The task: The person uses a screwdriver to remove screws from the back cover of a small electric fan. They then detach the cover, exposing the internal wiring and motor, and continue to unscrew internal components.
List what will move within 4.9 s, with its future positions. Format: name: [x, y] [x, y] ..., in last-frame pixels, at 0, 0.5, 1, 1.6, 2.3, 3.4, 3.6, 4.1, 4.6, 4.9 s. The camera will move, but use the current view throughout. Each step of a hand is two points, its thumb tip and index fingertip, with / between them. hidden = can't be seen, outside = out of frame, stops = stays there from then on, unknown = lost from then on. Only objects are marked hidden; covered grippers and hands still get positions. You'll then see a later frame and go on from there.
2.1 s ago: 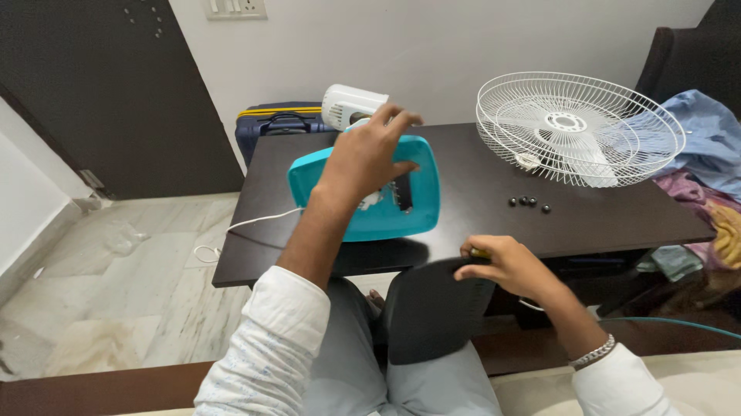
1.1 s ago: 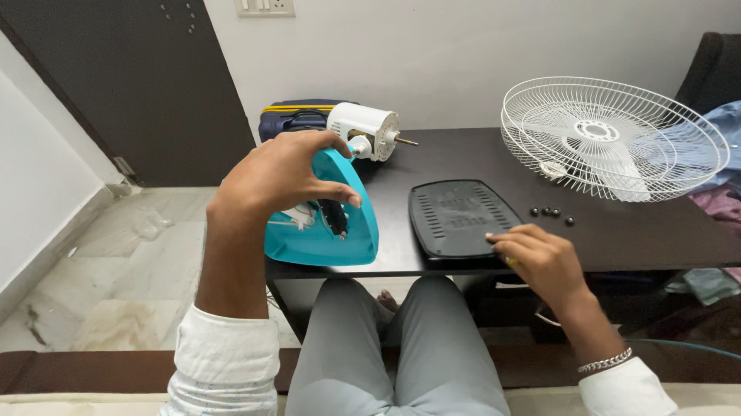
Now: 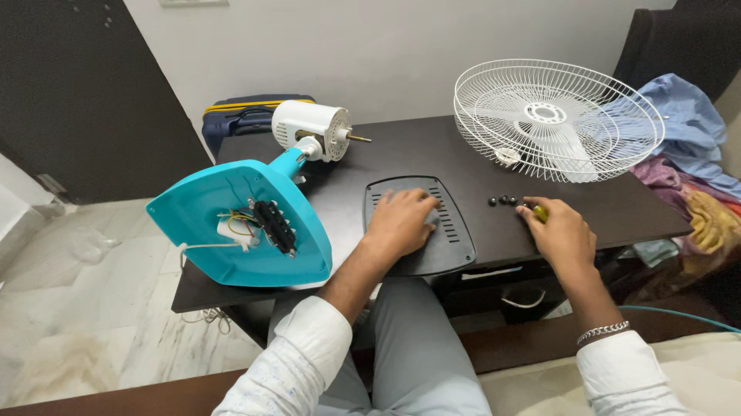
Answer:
yellow screwdriver: [540, 214] [532, 198] [442, 176] [510, 184] [515, 175] [502, 173] [529, 186] [525, 198] [476, 182] [450, 181]
small black rubber foot: [504, 200] [504, 200] [504, 200] [504, 200] [504, 200] [504, 200] [504, 200] [503, 202] [456, 182] [425, 181]
small black rubber foot: [513, 201] [513, 201] [513, 201] [504, 189] [492, 172] [419, 180] stops
small black rubber foot: [522, 207] [472, 192] [420, 177] [402, 175] stops
left hand: [434, 227]/[438, 205] [415, 226]/[408, 207] [397, 219]/[398, 209] [402, 222]/[401, 213] [402, 223]/[400, 214] [391, 217]/[395, 208] stops
right hand: [519, 208]/[528, 200] [510, 195]/[515, 180] [430, 181]/[427, 174] [489, 186]/[496, 179] [492, 181]/[494, 169] [490, 183]/[488, 173] [511, 195]/[514, 188] [515, 209]/[503, 199] [470, 189]/[460, 180] [439, 186]/[433, 172]

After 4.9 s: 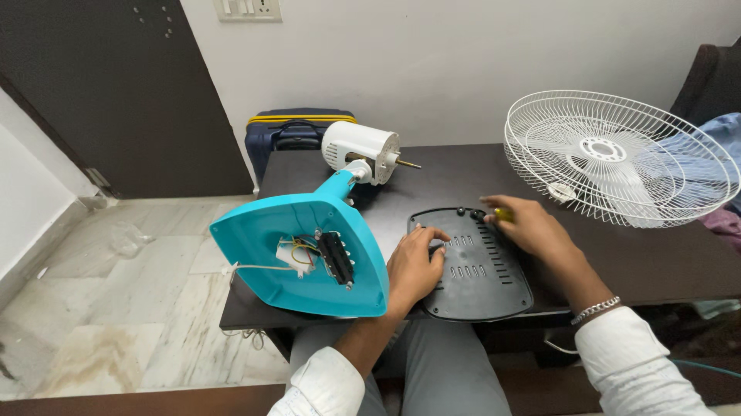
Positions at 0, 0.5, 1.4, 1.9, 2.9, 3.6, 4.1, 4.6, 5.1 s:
black vented base cover: [470, 263] [470, 263] [470, 263] [470, 263] [547, 298] [670, 348] [687, 301] [673, 280] [702, 285]
yellow screwdriver: [504, 215] [571, 235] [508, 215] [572, 264] [606, 390] outside [715, 385] [674, 362] [716, 361]
small black rubber foot: [547, 241] [548, 240] [486, 221] outside stops
left hand: [441, 250]/[444, 240] [445, 252]/[446, 240] [448, 252]/[443, 237] [450, 252]/[443, 235] [467, 259]/[466, 245] [466, 255]/[464, 242] stops
right hand: [491, 220]/[485, 204] [556, 246]/[547, 232] [496, 222]/[491, 208] [540, 261]/[557, 263] [604, 330]/[601, 338] outside [688, 351]/[695, 358] [705, 326]/[673, 325] [702, 327]/[694, 341]

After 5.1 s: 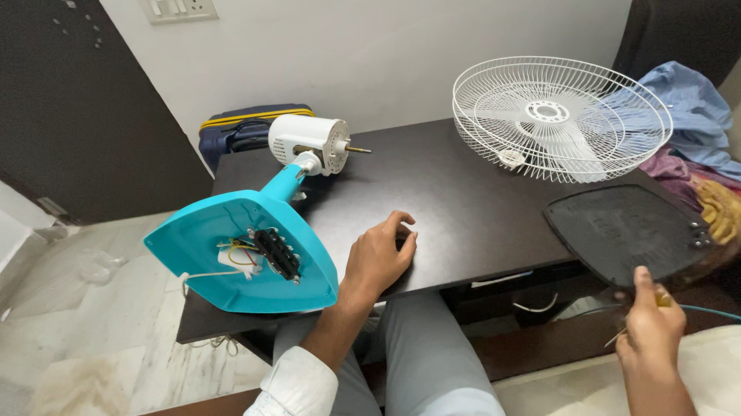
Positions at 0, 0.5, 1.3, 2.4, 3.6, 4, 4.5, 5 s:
teal fan body with white motor: [254, 240] [254, 240] [254, 240] [304, 241] [354, 210] [360, 215] [372, 220] [372, 205]
black vented base cover: [628, 235] [625, 213] [626, 221] stops
yellow screwdriver: [658, 302] [649, 267] [544, 252] [401, 250] [530, 216] [441, 253] [418, 270] [402, 280]
left hand: [413, 235]/[409, 224] [413, 238]/[409, 226] [428, 288]/[432, 274] [240, 258]/[234, 238] [323, 243]/[294, 193] [362, 221]/[352, 182] [369, 244]/[366, 203] [365, 250]/[363, 225]
right hand: [644, 272]/[638, 286] [633, 243]/[624, 268] [515, 231]/[521, 238] [367, 248]/[372, 233] [500, 188]/[496, 178] [438, 249]/[443, 239] [406, 272]/[412, 255] [392, 281]/[403, 271]

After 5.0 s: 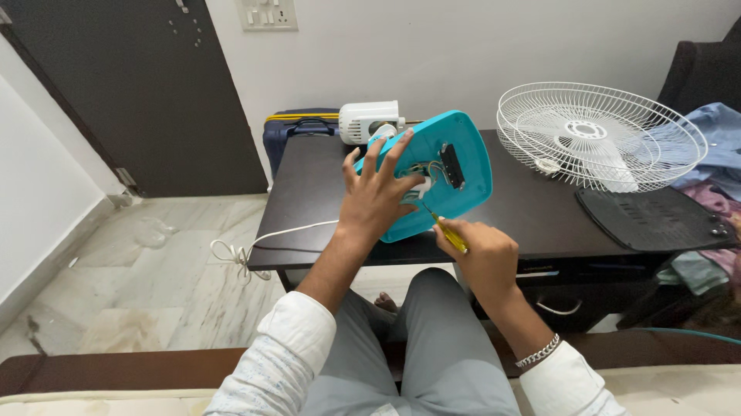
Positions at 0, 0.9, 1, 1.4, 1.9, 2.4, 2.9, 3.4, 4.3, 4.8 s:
yellow screwdriver: [445, 229] [442, 229] [439, 231] [437, 227] [435, 221] [433, 221] [439, 219] [450, 223] [440, 205] [439, 205]
left hand: [413, 210]/[417, 185] [424, 208]/[422, 197] [424, 209]/[422, 203] [426, 203]/[418, 202] [426, 202]/[417, 203] [427, 199]/[418, 202] [433, 200]/[423, 184] [425, 202]/[413, 166] [421, 196]/[407, 170] [423, 196]/[405, 170]
right hand: [437, 229]/[447, 221] [431, 224]/[447, 225] [426, 227]/[443, 229] [425, 235]/[449, 222] [430, 243]/[438, 234] [437, 248]/[426, 236] [437, 238]/[445, 226] [447, 232]/[446, 211] [455, 230]/[443, 206] [447, 239]/[446, 209]

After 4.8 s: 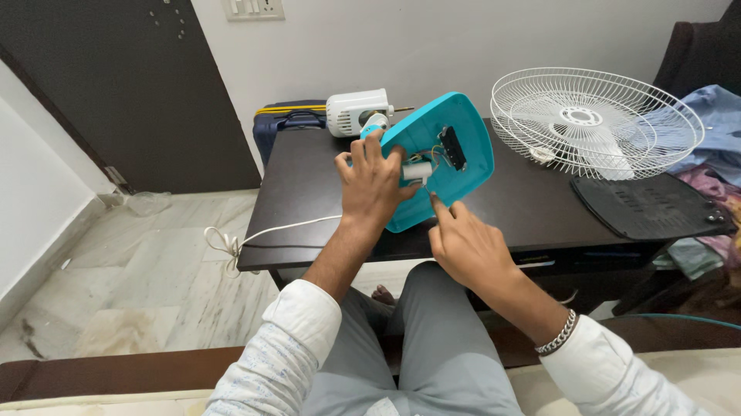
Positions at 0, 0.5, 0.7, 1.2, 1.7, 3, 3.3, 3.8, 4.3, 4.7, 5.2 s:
yellow screwdriver: [432, 195] [444, 218] [445, 215] [438, 193] [434, 187] [433, 232] [432, 228] [428, 227] [427, 226] [449, 217] [449, 230]
left hand: [416, 186]/[396, 160] [417, 184]/[394, 157] [414, 180]/[393, 157] [418, 176]/[395, 160] [421, 178]/[395, 159] [411, 174]/[379, 159] [412, 178]/[382, 160] [413, 178]/[382, 161] [412, 178]/[382, 162] [416, 180]/[398, 163] [418, 179]/[398, 164]
right hand: [441, 229]/[439, 199] [442, 211]/[425, 204] [448, 200]/[422, 202] [446, 207]/[445, 204] [430, 210]/[436, 186] [434, 209]/[408, 217] [431, 207]/[403, 211] [428, 208]/[404, 212] [425, 208]/[402, 212] [435, 193]/[425, 205] [444, 201]/[450, 215]

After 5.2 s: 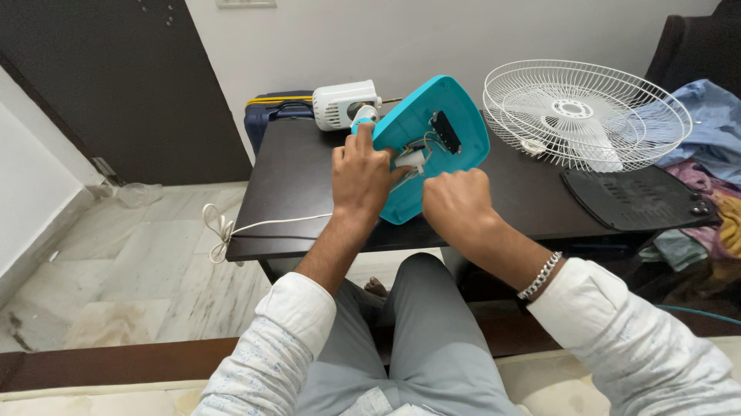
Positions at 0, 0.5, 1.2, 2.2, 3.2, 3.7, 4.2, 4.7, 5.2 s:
teal fan body with white motor: [423, 148] [415, 151] [411, 152] [411, 153] [412, 154] [410, 150] [409, 151] stops
yellow screwdriver: [441, 224] [440, 238] [419, 225] [423, 223] [438, 214] [414, 184] [441, 214] [439, 234] [422, 224]
left hand: [409, 174]/[389, 158] [398, 178]/[381, 157] [393, 182]/[374, 161] [393, 181]/[375, 161] [392, 176]/[380, 156] [397, 173]/[381, 155] [396, 165]/[376, 156] [398, 167]/[376, 150] [396, 179]/[377, 148]
right hand: [436, 196]/[442, 209] [434, 213]/[426, 226] [417, 200]/[409, 210] [419, 199]/[402, 208] [420, 192]/[406, 200] [424, 203]/[429, 212] [426, 194]/[429, 201] [431, 207]/[426, 221] [416, 198]/[409, 210]

